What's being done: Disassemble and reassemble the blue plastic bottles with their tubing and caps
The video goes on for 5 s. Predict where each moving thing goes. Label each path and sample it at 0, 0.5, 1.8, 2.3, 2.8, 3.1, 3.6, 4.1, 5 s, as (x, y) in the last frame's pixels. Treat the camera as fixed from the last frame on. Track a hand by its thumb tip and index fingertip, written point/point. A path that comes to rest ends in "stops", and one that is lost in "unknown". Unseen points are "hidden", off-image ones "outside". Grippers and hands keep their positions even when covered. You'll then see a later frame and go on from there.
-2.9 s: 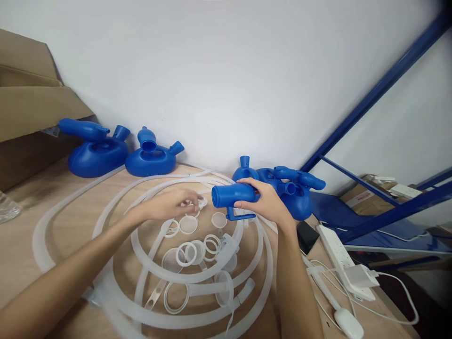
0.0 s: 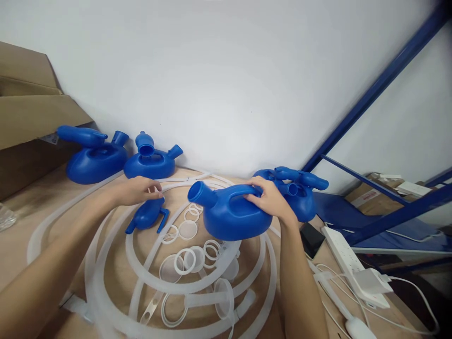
small blue funnel attachment with handle: (148, 215) (156, 211) stops
blue plastic bottle with handle: (235, 213) (233, 215) (228, 215) (235, 225) (228, 210) (236, 212) (241, 205) (258, 199) (254, 207)
white plastic ring: (191, 215) (189, 216) (189, 202) (199, 231) (193, 202) (193, 197) (201, 185) (225, 168) (216, 182)
translucent cap with strap: (220, 225) (220, 225) (220, 225) (220, 225) (220, 225) (220, 225) (220, 225) (220, 225) (201, 195)
left hand: (166, 195)/(161, 197) (181, 226)/(189, 224) (202, 209)/(204, 194) (208, 249)/(221, 236) (200, 200)/(202, 189) (202, 196)/(204, 180) (165, 206)/(155, 198) (169, 198)/(169, 187) (205, 189)/(205, 195)
right hand: (245, 193)/(240, 189) (239, 197)/(240, 196) (235, 200)/(232, 192) (241, 210)/(236, 203) (239, 199)/(232, 191) (246, 200)/(237, 189) (250, 193)/(242, 184) (262, 186)/(262, 177) (259, 192)/(257, 181)

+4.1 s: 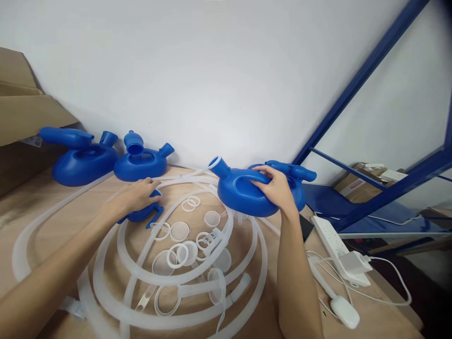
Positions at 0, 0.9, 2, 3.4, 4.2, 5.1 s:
small blue funnel attachment with handle: (143, 211) (143, 211) (145, 210) (198, 192) (218, 207) (192, 185)
blue plastic bottle with handle: (247, 192) (244, 199) (232, 202) (219, 202) stops
white plastic ring: (215, 163) (207, 177) (196, 179) hidden hidden hidden
translucent cap with strap: (213, 218) (191, 190) hidden (169, 166) (173, 188) (175, 166)
left hand: (161, 195)/(161, 185) (194, 184)/(196, 190) (169, 192)/(151, 184) (181, 164)/(186, 148) (189, 195)/(196, 156) (188, 170)/(195, 167)
right hand: (250, 178)/(251, 171) (247, 185)/(245, 174) (232, 189)/(229, 177) (185, 217)/(196, 169) unknown

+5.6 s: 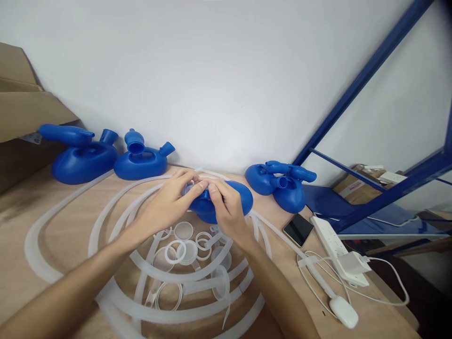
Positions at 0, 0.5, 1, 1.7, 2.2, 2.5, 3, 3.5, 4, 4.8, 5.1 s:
small blue funnel attachment with handle: hidden hidden hidden hidden hidden hidden hidden (148, 189) (164, 198) (193, 198) (193, 198)
blue plastic bottle with handle: (225, 202) (225, 202) (225, 202) (225, 202) (225, 202) (225, 202) (225, 202) (215, 202) (264, 179) (273, 185) (279, 187)
white plastic ring: hidden hidden hidden hidden hidden hidden hidden (179, 191) (249, 133) (251, 143) (253, 151)
translucent cap with strap: (191, 184) (195, 183) (196, 186) (197, 191) (198, 190) (200, 192) hidden hidden hidden hidden hidden
left hand: (205, 179)/(200, 189) (203, 181)/(203, 189) (203, 185)/(209, 190) (205, 186)/(210, 193) (205, 187)/(210, 192) (208, 190)/(213, 191) (210, 197)/(217, 192) (158, 166)/(157, 167) (167, 181)/(164, 177) (240, 205)/(242, 206) (236, 210)/(248, 207)
right hand: (212, 183)/(196, 177) (206, 188)/(203, 181) (205, 193)/(212, 190) (209, 197)/(211, 191) (211, 197)/(211, 194) (213, 197)/(212, 194) (214, 192)/(216, 198) (216, 205)/(214, 179) (275, 170)/(279, 164) (284, 173)/(287, 167) (290, 177)/(292, 169)

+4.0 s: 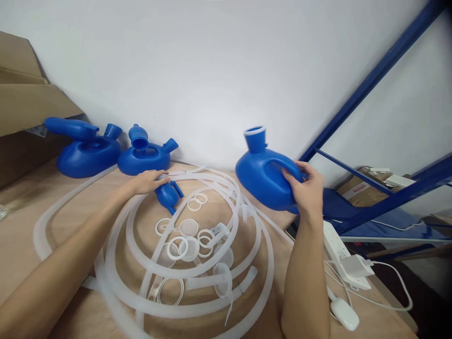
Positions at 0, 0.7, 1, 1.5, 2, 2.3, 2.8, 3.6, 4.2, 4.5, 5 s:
small blue funnel attachment with handle: (168, 195) (191, 193) stops
blue plastic bottle with handle: (269, 178) (277, 185) (283, 187) (306, 179) (287, 184) (283, 192) (283, 206) (270, 199) (284, 201) (287, 204) (287, 204)
white plastic ring: (255, 131) (257, 142) (258, 149) (326, 121) (277, 135) (272, 144) (246, 176) hidden hidden hidden hidden
translucent corrugated tube with connector cap: (181, 272) (181, 272) (177, 272) (192, 275) (204, 268) (198, 268) (193, 266) (199, 266) stops
left hand: (171, 178)/(168, 174) (243, 204)/(245, 205) (239, 209)/(250, 206) (259, 152)/(252, 151) (263, 129)/(260, 116) (251, 136)/(249, 118) (246, 175)/(259, 157) (258, 180)/(261, 155) (275, 178)/(269, 157) (272, 171)/(260, 175) (266, 180)/(263, 181)
right hand: (281, 169)/(284, 163) (289, 173)/(292, 167) (295, 177)/(298, 169) (325, 176)/(336, 172) (305, 175)/(312, 169) (302, 181)/(307, 173) (291, 192)/(289, 180) (281, 187)/(282, 176) (292, 188)/(292, 174) (292, 190)/(290, 176) (291, 189)/(288, 175)

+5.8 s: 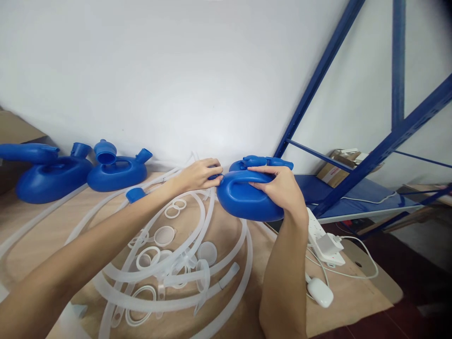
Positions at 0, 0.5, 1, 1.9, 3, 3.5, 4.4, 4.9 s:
small blue funnel attachment with handle: (136, 195) (136, 195) (151, 199) (186, 201) (171, 210) stops
blue plastic bottle with handle: (249, 195) (263, 189) (284, 166) (258, 168) (252, 171) (254, 172) (246, 175) (245, 181)
translucent corrugated tube with connector cap: (149, 271) (150, 272) (165, 274) (164, 239) (169, 238) (154, 220) (128, 240) (119, 220)
left hand: (223, 177)/(220, 179) (204, 163)/(206, 132) (174, 184)/(166, 174) (188, 185)/(184, 186) (155, 205)/(156, 200) (126, 174)/(130, 171) (104, 189)/(105, 180) (68, 162)/(78, 160)
right hand: (250, 180)/(246, 168) (271, 175)/(274, 163) (298, 165)/(313, 159) (271, 163)/(284, 154) (266, 167)/(280, 155) (267, 167)/(280, 156) (259, 167)/(270, 157) (254, 170)/(260, 162)

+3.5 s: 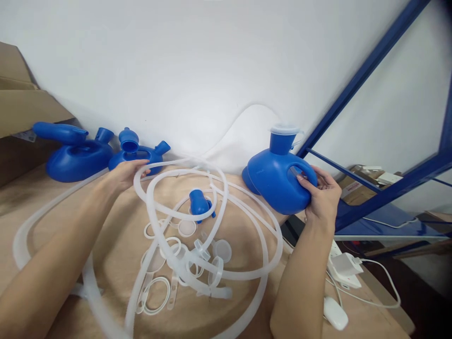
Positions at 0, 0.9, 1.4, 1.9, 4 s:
small blue funnel attachment with handle: (200, 205) (200, 205) (200, 205) (200, 205) (201, 189)
blue plastic bottle with handle: (280, 180) (271, 181) (267, 188) (259, 193) (256, 206)
translucent corrugated tube with connector cap: (177, 215) (151, 231) (146, 211) (155, 253) (157, 256)
left hand: (147, 164)/(149, 162) (125, 176)/(126, 168) (97, 146)/(105, 145) (152, 186)/(147, 184) (175, 254)/(184, 246)
right hand: (294, 176)/(308, 167) (284, 175)/(296, 166) (278, 177)/(284, 170) (266, 181)/(271, 172) (209, 177)/(200, 184)

